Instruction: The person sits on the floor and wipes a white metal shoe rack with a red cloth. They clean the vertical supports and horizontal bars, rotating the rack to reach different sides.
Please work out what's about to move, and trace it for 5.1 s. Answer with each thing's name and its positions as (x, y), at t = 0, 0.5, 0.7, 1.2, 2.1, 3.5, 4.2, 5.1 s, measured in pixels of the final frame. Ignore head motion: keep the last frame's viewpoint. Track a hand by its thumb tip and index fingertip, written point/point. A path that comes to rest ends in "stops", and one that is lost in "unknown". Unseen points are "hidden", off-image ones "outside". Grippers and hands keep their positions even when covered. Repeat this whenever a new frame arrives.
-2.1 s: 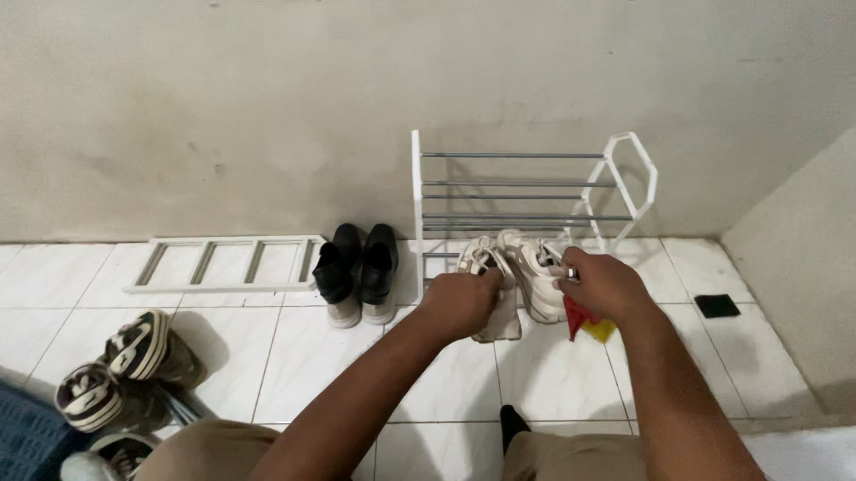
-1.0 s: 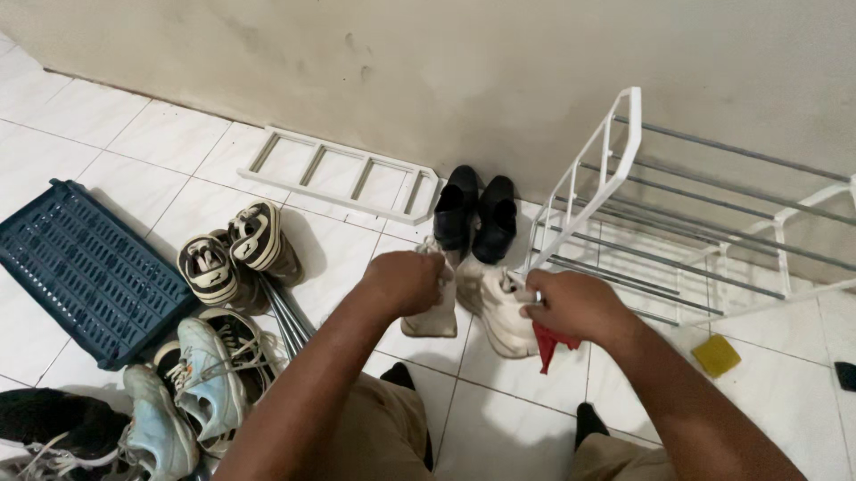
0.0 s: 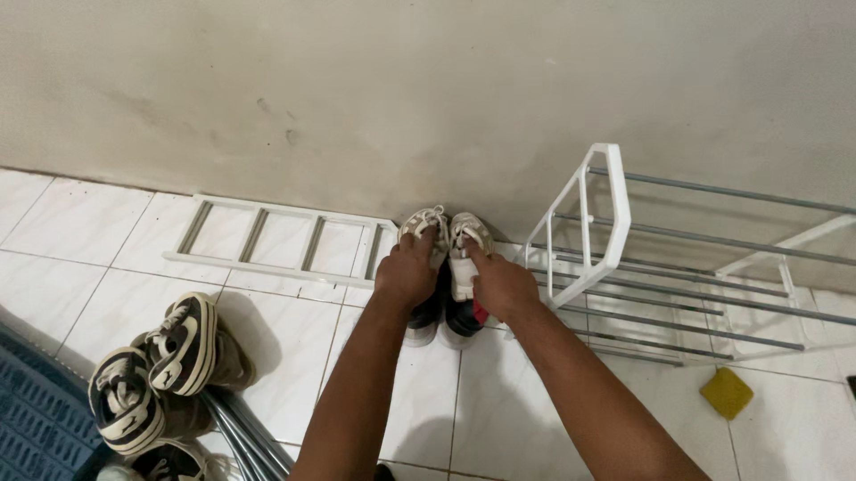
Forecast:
white shoe rack with grey bars: (682, 267) (682, 267) (682, 267) (682, 267) (703, 279) (703, 333) (722, 369) (735, 381)
red cloth: (479, 311) (484, 317) (516, 366) (641, 400) (715, 359) hidden hidden hidden
left hand: (435, 272)/(429, 227) (446, 299)/(429, 242) (458, 323)/(441, 269) (507, 391)/(485, 332) (607, 308)/(559, 254) (606, 407)/(566, 350) (619, 398)/(599, 342) (636, 417)/(616, 350)
right hand: (476, 282)/(469, 239) (483, 313)/(496, 287) (520, 351)/(525, 313) (671, 380)/(649, 358) (755, 351)/(748, 327) (628, 417)/(622, 412) (632, 420)/(639, 421) (622, 440)/(634, 437)

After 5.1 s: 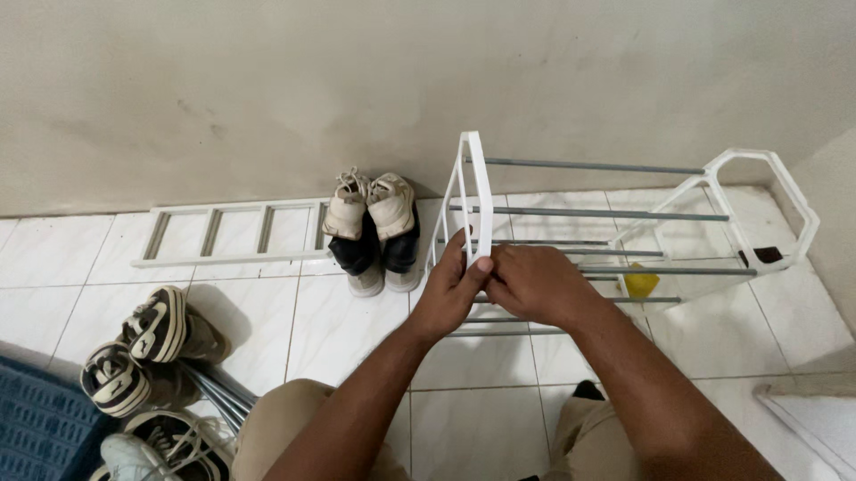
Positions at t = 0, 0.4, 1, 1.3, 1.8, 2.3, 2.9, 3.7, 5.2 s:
red cloth: hidden (492, 302) (489, 304) (486, 303) (492, 303) (487, 299) hidden hidden (471, 284)
left hand: (487, 259)/(483, 228) (481, 259)/(477, 229) (482, 256)/(473, 228) (480, 254)/(471, 227) (480, 263)/(478, 234) (474, 254)/(476, 227) (470, 243)/(471, 226) (469, 243)/(474, 232) (447, 220)/(458, 265)
right hand: (487, 282)/(500, 283) (487, 282)/(500, 292) (485, 282)/(501, 294) (482, 282)/(492, 287) (487, 281)/(495, 286) (479, 280)/(491, 283) (481, 270)/(485, 267) (492, 259)/(498, 256) (464, 298)/(484, 297)

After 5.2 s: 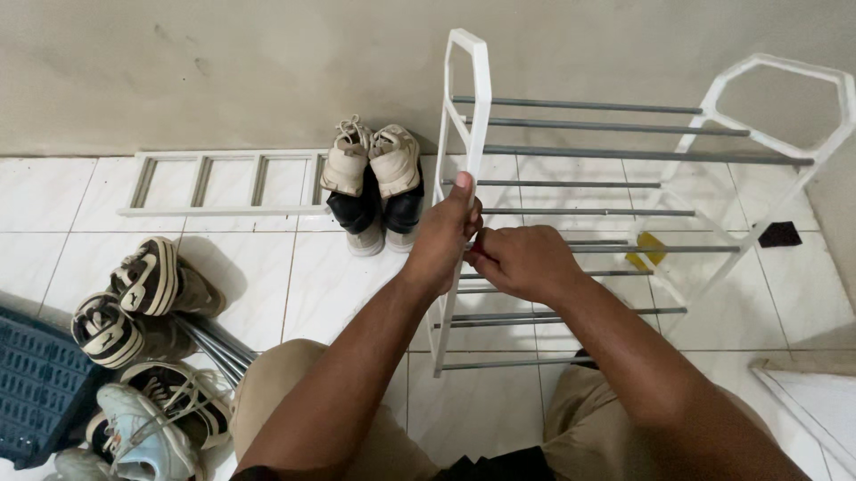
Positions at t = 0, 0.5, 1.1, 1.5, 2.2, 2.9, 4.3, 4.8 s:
white shoe rack with grey bars: (602, 214) (609, 216) (638, 201) (618, 188) (582, 178) (602, 177) (635, 262) (625, 270)
red cloth: (479, 246) (505, 221) (538, 188) (567, 170) (484, 235) (488, 260) (520, 283) (523, 249)
left hand: (460, 175)/(467, 225) (457, 163)/(461, 218) (505, 238)/(467, 203) (490, 271)/(494, 251) (475, 242)/(478, 229) (482, 243)/(481, 228) (505, 201)/(506, 218) (502, 210)/(501, 234)
right hand: (470, 260)/(491, 261) (468, 255)/(493, 253) (528, 190)/(548, 198) (566, 168)/(570, 179) (494, 250)/(484, 231) (485, 243)/(495, 249) (540, 294)/(522, 279) (538, 254)/(519, 231)

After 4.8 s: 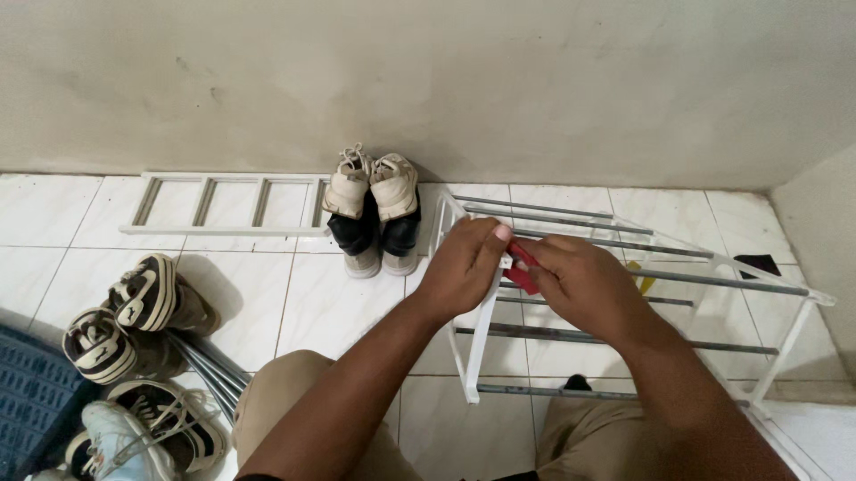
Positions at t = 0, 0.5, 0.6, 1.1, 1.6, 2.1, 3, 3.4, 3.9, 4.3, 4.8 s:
white shoe rack with grey bars: (615, 287) (614, 290) (615, 292) (617, 299) (621, 299) (625, 300) (613, 288) (561, 253) (555, 247) stops
red cloth: (522, 267) (504, 271) (514, 277) (517, 283) (515, 291) (512, 297) (521, 263) (541, 303) (531, 330) (514, 334) (510, 346)
left hand: (503, 230)/(501, 253) (487, 222)/(494, 254) (493, 229)/(496, 263) (501, 243)/(490, 275) (497, 254)/(490, 282) (491, 271)/(486, 287) (504, 241)/(513, 272) (515, 285)/(520, 284) (512, 307)/(504, 307) (495, 311)/(495, 317) (493, 325)/(495, 325)
right hand: (536, 272)/(518, 251) (508, 281)/(508, 261) (507, 290)/(514, 267) (505, 310)/(530, 310) (503, 312)/(529, 311) (497, 317)/(521, 313) (516, 262)/(527, 267) (523, 271)/(509, 299) (511, 289)/(495, 315) (494, 298)/(492, 326) (488, 317)/(483, 341)

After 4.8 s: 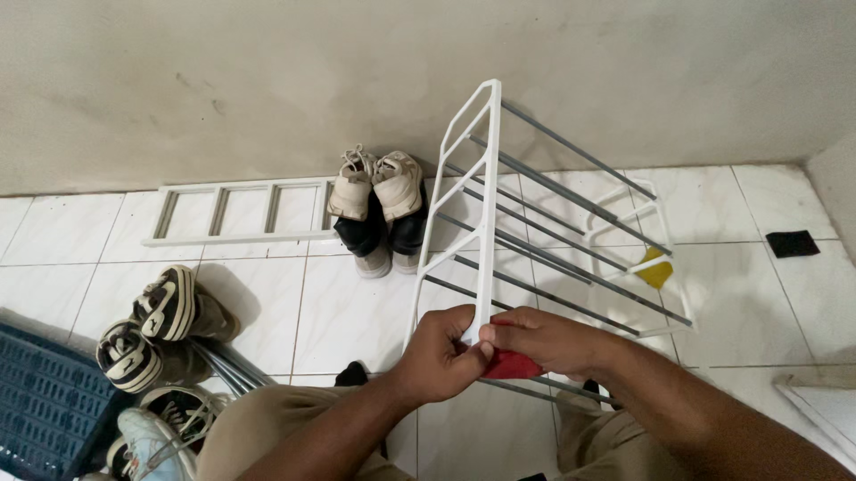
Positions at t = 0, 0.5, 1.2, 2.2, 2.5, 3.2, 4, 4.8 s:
white shoe rack with grey bars: (548, 254) (542, 258) (599, 216) (569, 238) (591, 265) (621, 295) (587, 254) (580, 242)
red cloth: (511, 361) (520, 285) (530, 254) (494, 257) (656, 155) (470, 275) (461, 289) (453, 292)
left hand: (488, 343)/(492, 342) (491, 339)/(491, 341) (474, 334)/(479, 299) (437, 231)/(433, 241) (465, 265)/(449, 277) (434, 223)/(450, 232) (453, 240)/(461, 245) (459, 248)/(420, 226)
right hand: (485, 333)/(483, 356) (546, 253)/(528, 273) (519, 242)/(528, 254) (518, 247)/(529, 271) (673, 150)/(643, 154) (489, 269)/(480, 260) (462, 295)/(468, 284) (453, 305)/(463, 295)

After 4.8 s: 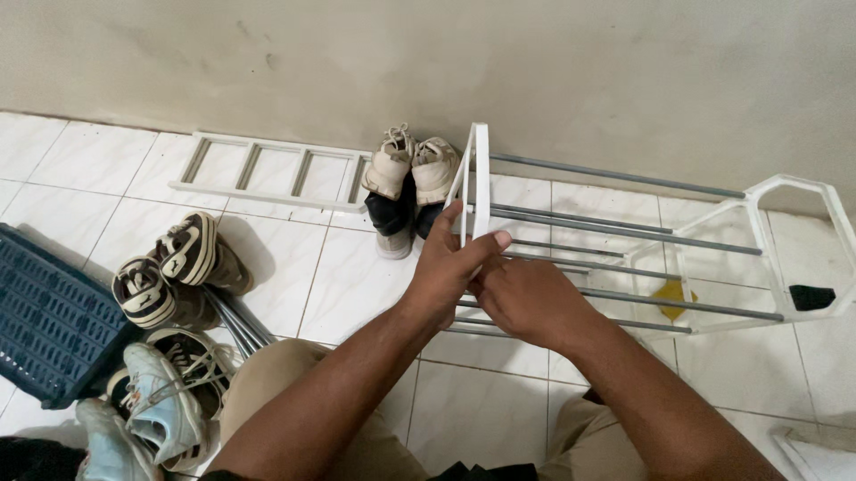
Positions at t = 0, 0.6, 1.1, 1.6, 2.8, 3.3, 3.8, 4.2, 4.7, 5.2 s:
white shoe rack with grey bars: (622, 254) (615, 251) (615, 251) (613, 256) (616, 257) (611, 256) (598, 253) (594, 258) (599, 265) (604, 263)
red cloth: (483, 280) (476, 281) hidden hidden hidden (468, 276) (507, 257) (591, 287) (608, 292) (586, 263)
left hand: (501, 237)/(459, 209) (495, 235)/(458, 210) (494, 235)/(455, 213) (489, 234)/(455, 209) (488, 237)/(457, 213) (482, 230)/(461, 208) (461, 212)/(453, 212) (456, 206)/(454, 209) (473, 215)/(469, 221) (471, 224)/(464, 220)
right hand: (479, 293)/(490, 285) (480, 285)/(476, 286) (476, 289)/(486, 289) (475, 290)/(487, 288) (472, 290)/(482, 281) (466, 292)/(479, 282) (532, 272)/(532, 258) (631, 272)/(599, 266) (646, 273)/(612, 262) (601, 255)/(585, 256)

